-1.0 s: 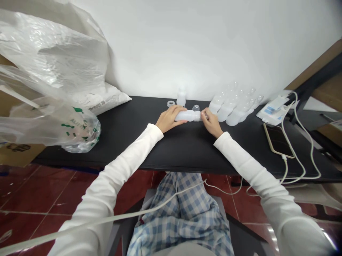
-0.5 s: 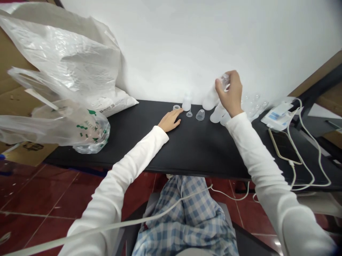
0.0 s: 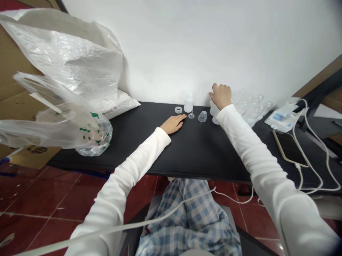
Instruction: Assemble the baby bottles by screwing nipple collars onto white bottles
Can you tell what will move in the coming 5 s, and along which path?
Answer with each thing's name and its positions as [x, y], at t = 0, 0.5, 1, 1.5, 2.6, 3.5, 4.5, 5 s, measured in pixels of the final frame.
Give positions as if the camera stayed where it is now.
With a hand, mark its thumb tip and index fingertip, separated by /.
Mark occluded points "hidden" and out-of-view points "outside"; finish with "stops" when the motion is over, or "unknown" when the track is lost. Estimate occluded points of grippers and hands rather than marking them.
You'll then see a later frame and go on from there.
white baby bottle with clear cap: [215, 107] [214, 111] [204, 106] [204, 106] [214, 104] [213, 108] [213, 107] [208, 107]
translucent screw collar ring: [178, 110] [178, 110] [178, 110] [180, 115] [180, 118] stops
left hand: [182, 122]/[187, 117] [180, 120]/[183, 114] [178, 120]/[179, 112] [178, 120]/[181, 115] [180, 120]/[180, 118] stops
right hand: [205, 88]/[212, 88] [210, 84]/[210, 85] [188, 121]/[188, 114] [191, 118]/[189, 116] [206, 103]/[209, 91] [211, 107]/[216, 102] [209, 110]/[212, 106] [206, 110]/[212, 96]

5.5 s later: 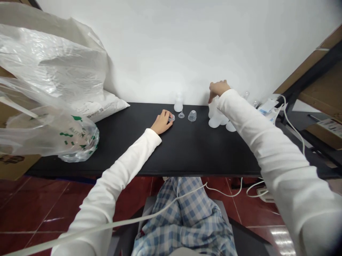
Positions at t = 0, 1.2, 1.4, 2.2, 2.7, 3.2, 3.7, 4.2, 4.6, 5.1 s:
translucent screw collar ring: [172, 118] [172, 118] [171, 118] [171, 118] [171, 116] [174, 114] [180, 119] stops
clear silicone nipple: [181, 114] [181, 114] [181, 114] [181, 114] [181, 115] [178, 122] [182, 120] stops
left hand: [172, 121]/[172, 118] [171, 121]/[171, 118] [171, 121]/[171, 118] [171, 122]/[171, 118] [172, 117]/[170, 115] [171, 111]/[170, 114] [181, 115]/[180, 117] [182, 116]/[180, 117] [184, 121]/[181, 118] [180, 123]/[180, 119]
right hand: [197, 94]/[208, 85] [204, 114]/[210, 104] [213, 116]/[212, 112] [199, 110]/[202, 106] [178, 118]/[177, 117] [177, 124]/[174, 120] [182, 119]/[182, 116] [183, 118]/[184, 118] [182, 119]/[184, 117] [181, 122]/[183, 123]

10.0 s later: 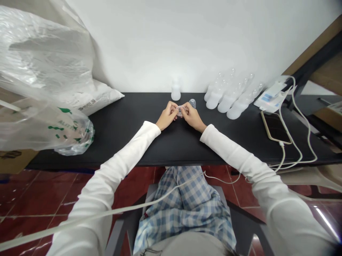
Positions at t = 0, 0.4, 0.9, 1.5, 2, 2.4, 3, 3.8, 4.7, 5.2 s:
white baby bottle body: [176, 92] [176, 92] [176, 92] [176, 89] [180, 94] [180, 105] [181, 111] [182, 108] stops
translucent screw collar ring: [180, 110] [179, 109] [183, 112] [196, 111] [194, 104] [191, 104] [193, 108] stops
clear silicone nipple: [180, 112] [179, 110] [185, 112] [200, 110] [198, 103] [196, 103] [198, 107] [197, 108] [197, 109] [198, 110]
left hand: [180, 109]/[176, 109] [180, 109]/[175, 108] [177, 111]/[178, 107] [185, 94]/[173, 83] [180, 102]/[177, 93] [179, 112]/[180, 99] [181, 116]/[181, 104] [181, 113]/[182, 100] [180, 114]/[182, 102] [181, 112]/[185, 102]
right hand: [178, 108]/[180, 110] [176, 110]/[179, 107] [183, 115]/[185, 111] [194, 109]/[201, 108] [196, 103]/[198, 102] [194, 103]/[193, 99] [193, 113]/[195, 107] [189, 117]/[191, 103] [191, 114]/[191, 104] [192, 109]/[194, 110]

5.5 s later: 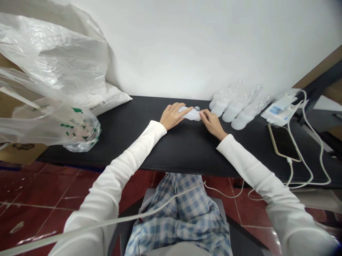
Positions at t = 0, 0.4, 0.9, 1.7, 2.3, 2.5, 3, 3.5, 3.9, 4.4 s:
white baby bottle body: [189, 114] [175, 104] [178, 108] [179, 120] [186, 122] [189, 126] [185, 120] [189, 119] [194, 121] hidden
translucent screw collar ring: [198, 116] [183, 99] [186, 111] [191, 121] [198, 123] [199, 126] [196, 119] [199, 119] [203, 114] hidden
clear silicone nipple: [195, 108] [187, 96] [191, 115] [196, 122] hidden hidden hidden hidden hidden hidden
clear dome bottle cap: [197, 109] [196, 111] [205, 114] [198, 121] [201, 123] [202, 126] [199, 119] [203, 120] [208, 109] hidden
left hand: [185, 116]/[191, 107] [178, 109]/[174, 102] [172, 110]/[178, 102] [181, 113]/[180, 118] [184, 109]/[185, 121] [187, 126]/[188, 122] [183, 105]/[186, 119] [186, 115]/[188, 115] [197, 123]/[193, 118] unknown
right hand: [200, 112]/[199, 117] [199, 115]/[197, 107] [204, 112]/[209, 106] [196, 126]/[198, 121] [201, 111]/[200, 118] [201, 117]/[201, 124] [197, 115]/[199, 115] [202, 108]/[202, 118] [212, 106]/[210, 108] [202, 112]/[202, 115]

